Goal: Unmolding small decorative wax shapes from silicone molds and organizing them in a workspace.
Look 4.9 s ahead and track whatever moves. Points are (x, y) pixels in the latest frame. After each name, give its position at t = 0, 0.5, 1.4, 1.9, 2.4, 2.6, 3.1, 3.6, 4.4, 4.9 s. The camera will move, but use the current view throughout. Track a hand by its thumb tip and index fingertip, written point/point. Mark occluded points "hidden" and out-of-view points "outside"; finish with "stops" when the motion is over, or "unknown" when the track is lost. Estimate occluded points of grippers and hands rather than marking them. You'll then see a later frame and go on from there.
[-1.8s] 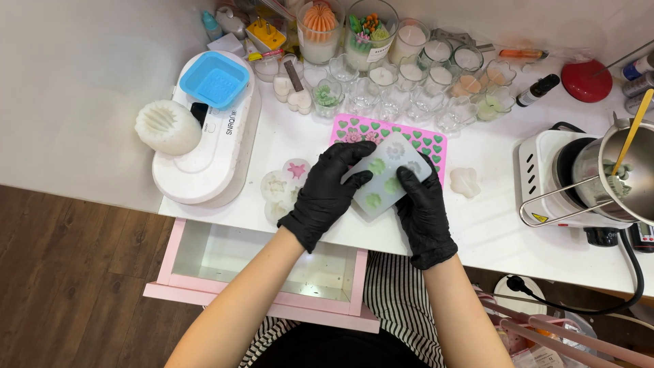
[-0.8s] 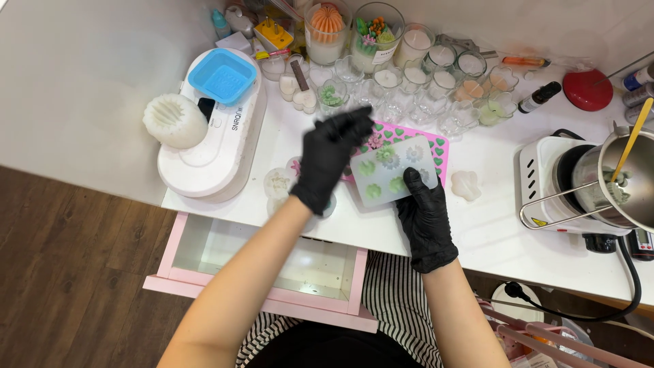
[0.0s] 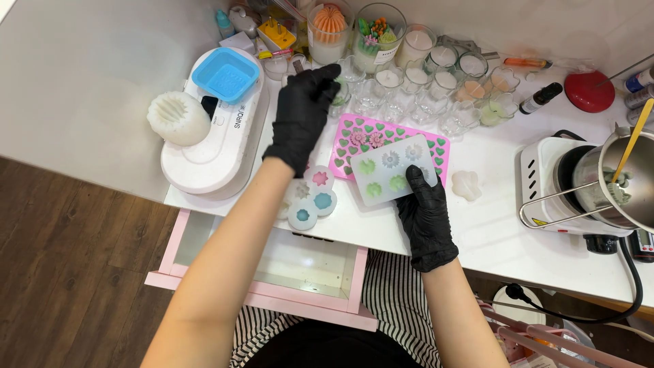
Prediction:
rectangular translucent silicone mold: (394, 170) (403, 168) (414, 163) (417, 162) (421, 160) (420, 159) (425, 156) (427, 155) (424, 150) (420, 147)
green wax succulent: (367, 166) (378, 163) (389, 138) hidden hidden hidden hidden hidden hidden hidden
green wax succulent: (374, 189) (385, 188) (388, 177) (395, 175) (389, 169) (394, 169) (392, 160) (392, 155) hidden hidden
green wax succulent: (398, 183) (409, 181) (413, 179) (416, 177) hidden hidden hidden hidden (424, 160) (412, 158)
left hand: (337, 91)/(338, 70) (373, 161)/(375, 133) (391, 146)/(391, 136) (338, 77)/(323, 77) (397, 171)/(394, 143) (399, 181)/(390, 151) (401, 172)/(392, 138) (398, 167)/(390, 132) (323, 86)/(331, 71) (394, 151)/(387, 114)
right hand: (411, 170)/(411, 153) (421, 170)/(420, 151) (417, 171)/(419, 152) (421, 168)/(422, 153) (415, 170)/(415, 155) (416, 171)/(414, 159) (421, 167)/(413, 155) (417, 166)/(414, 150) (424, 164)/(414, 153) (417, 172)/(404, 156)

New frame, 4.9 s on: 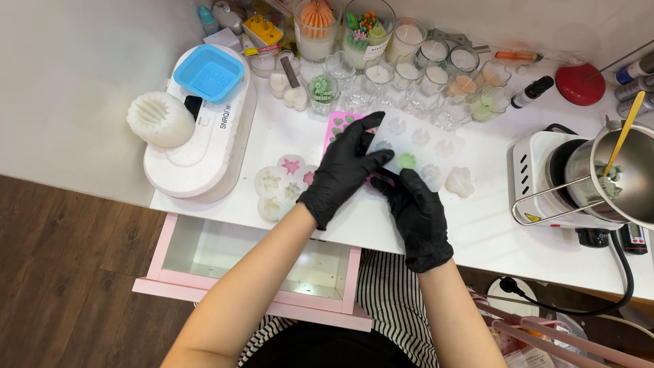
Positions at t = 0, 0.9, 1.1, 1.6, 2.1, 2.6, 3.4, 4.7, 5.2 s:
rectangular translucent silicone mold: (414, 149) (412, 152) (397, 145) (386, 148) (295, 148) (268, 129) (274, 132) stops
flower-shaped translucent silicone mold: (287, 188) (287, 188) (287, 188) (287, 188) (287, 188) (287, 188) (307, 224) (331, 240) (331, 228)
green wax succulent: (407, 160) (389, 153) (366, 118) (318, 89) hidden hidden hidden hidden hidden
pink wax succulent: (290, 166) (290, 166) (290, 166) (290, 166) (290, 166) (290, 166) (311, 195) (345, 207) (342, 197)
pink wax succulent: (309, 178) (309, 178) (309, 178) (309, 178) (309, 178) (309, 178) (331, 210) (361, 233) (358, 220)
blue wax succulent: (311, 207) (311, 207) (311, 207) (311, 207) (311, 207) (311, 207) (330, 237) (353, 261) (353, 246)
blue wax succulent: (292, 221) (292, 221) (292, 221) (292, 221) (292, 221) (292, 221) (307, 254) (321, 270) (325, 258)
left hand: (388, 154)/(380, 115) (390, 164)/(391, 140) (361, 128)/(364, 117) (319, 102)/(311, 73) (270, 226)/(276, 211) (269, 231)/(243, 202) (297, 199)/(289, 183) (327, 195)/(335, 203) (328, 184)/(331, 199)
right hand: (412, 174)/(398, 158) (399, 177)/(401, 153) (398, 172)/(396, 150) (397, 173)/(392, 155) (341, 157)/(334, 148) (308, 141)/(316, 146) (345, 205)/(347, 195) (362, 209)/(350, 205) (353, 196)/(347, 199)

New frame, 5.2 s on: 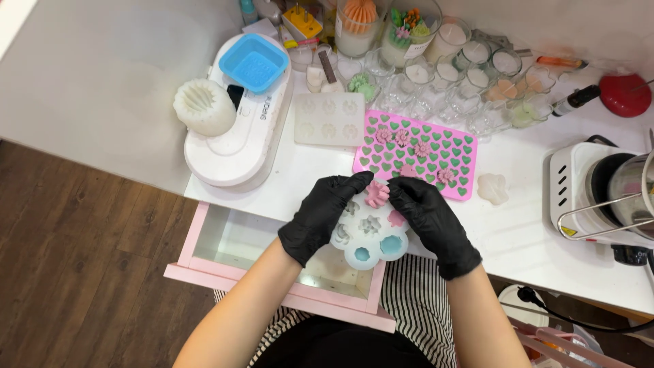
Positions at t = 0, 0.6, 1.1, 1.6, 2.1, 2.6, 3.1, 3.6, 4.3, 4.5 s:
flower-shaped translucent silicone mold: (369, 225) (360, 197) (358, 184) (357, 215) (377, 225) (381, 224) (401, 201) (390, 206) (348, 194) (323, 183)
pink wax succulent: (377, 193) (414, 96) (393, 102) (393, 102) (393, 102) (393, 102) (393, 102) hidden hidden hidden
pink wax succulent: (396, 218) (376, 177) (368, 161) (376, 206) (374, 214) (370, 202) (382, 111) (392, 97) (396, 93) (396, 93)
blue wax succulent: (391, 244) (385, 204) (382, 181) (376, 233) (379, 254) (381, 239) (427, 223) (418, 223) (374, 208) (344, 200)
blue wax succulent: (362, 255) (364, 226) (371, 207) (350, 244) (368, 239) (384, 236) (399, 232) (396, 235) (349, 223) (317, 211)
left hand: (366, 179)/(367, 195) (334, 161)/(351, 166) (322, 160)/(338, 154) (355, 186)/(347, 162) (390, 228)/(379, 188) (378, 208)/(374, 182) (368, 89)/(390, 107) (406, 81)/(388, 73) (302, 196)/(295, 185) (297, 215)/(270, 193)
right hand: (391, 194)/(382, 195) (402, 109)/(415, 84) (414, 117)/(417, 102) (383, 219)/(379, 207) (386, 236)/(379, 214) (392, 224)/(383, 203) (431, 206)/(426, 184) (421, 207)/(419, 186) (385, 192)/(380, 184) (361, 188)/(357, 178)

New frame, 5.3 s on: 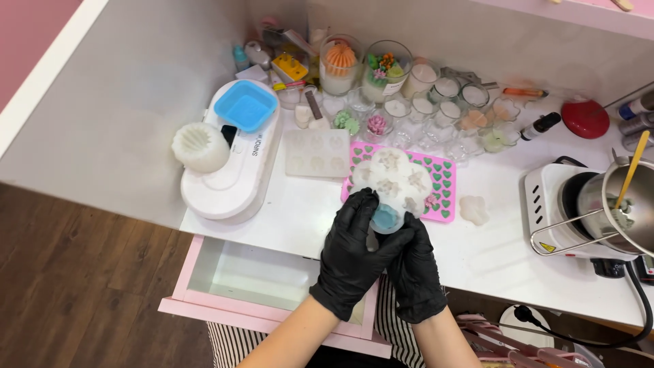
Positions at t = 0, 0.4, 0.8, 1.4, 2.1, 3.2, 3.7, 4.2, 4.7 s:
flower-shaped translucent silicone mold: (389, 188) (437, 191) (450, 198) (458, 194) (443, 183) (430, 190) (390, 197) (359, 219) (358, 230)
blue wax succulent: (384, 218) (410, 212) (421, 216) (437, 205) (440, 192) (401, 134) stops
blue wax succulent: hidden hidden hidden hidden hidden (400, 194) (373, 189) (370, 196) (374, 205)
left hand: (403, 234)/(373, 197) (431, 218)/(411, 188) (441, 223)/(419, 186) (454, 218)/(426, 173) (449, 207)/(438, 172) (403, 200)/(397, 182) (377, 201)/(370, 179) (362, 186)/(364, 198) (363, 197)/(367, 192)
right hand: (411, 217)/(395, 204) (441, 225)/(425, 208) (448, 229)/(432, 209) (455, 221)/(441, 199) (450, 212)/(436, 192) (442, 218)/(446, 189) (407, 236)/(445, 205) (370, 226)/(378, 194) (365, 221)/(382, 190)

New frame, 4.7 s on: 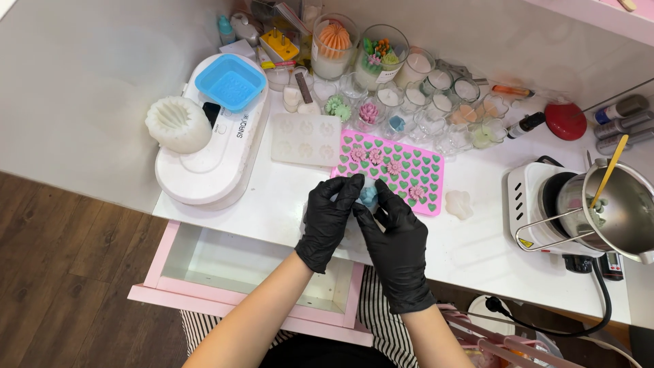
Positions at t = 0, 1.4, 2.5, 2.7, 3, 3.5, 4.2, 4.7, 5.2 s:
flower-shaped translucent silicone mold: (353, 220) (353, 222) (329, 192) (320, 179) stops
blue wax succulent: (369, 195) (373, 197) (409, 196) (415, 170) (419, 115) stops
flat pink wax flower: (376, 156) (376, 156) (376, 156) (376, 156) (376, 156) (376, 156) (377, 156) (378, 156) (366, 171)
flat pink wax flower: (416, 192) (416, 192) (416, 192) (416, 192) (416, 192) (416, 190) (417, 188) (404, 191) (382, 192)
left hand: (359, 187)/(362, 182) (360, 188)/(362, 185) (309, 174)/(296, 155) (361, 216)/(352, 184) (345, 212)/(353, 193) (365, 198)/(365, 176) (388, 137)/(388, 142) (384, 152)/(385, 152) (365, 179)/(369, 167)
right hand: (360, 211)/(379, 181) (368, 200)/(381, 181) (429, 197)/(412, 179) (417, 183)/(418, 158) (422, 120)/(427, 107) (402, 175)/(408, 155) (424, 190)/(422, 176) (407, 197)/(414, 184) (379, 205)/(386, 186)

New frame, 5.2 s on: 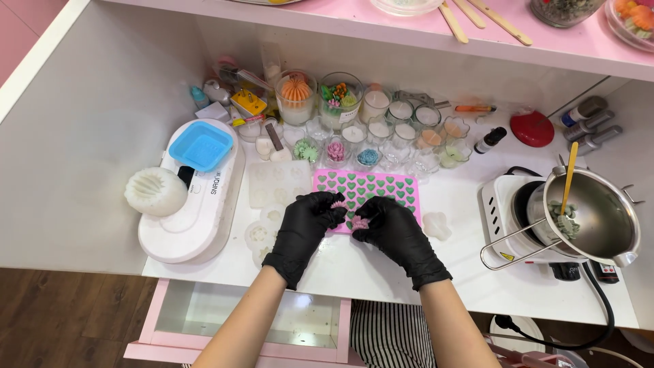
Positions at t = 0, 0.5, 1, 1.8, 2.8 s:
pink silicone heart mold: (366, 196) (366, 196) (366, 196) (365, 201) (376, 226)
flat pink wax flower: (338, 205) (368, 201) (400, 147) stops
left hand: (338, 213)/(341, 200) (353, 211)/(364, 185) (358, 220)/(364, 202) (315, 226)/(331, 207) (341, 259)/(337, 266)
right hand: (356, 236)/(361, 216) (369, 213)/(364, 194) (390, 158)/(404, 139) (358, 234)/(351, 203) (436, 236)/(433, 222)

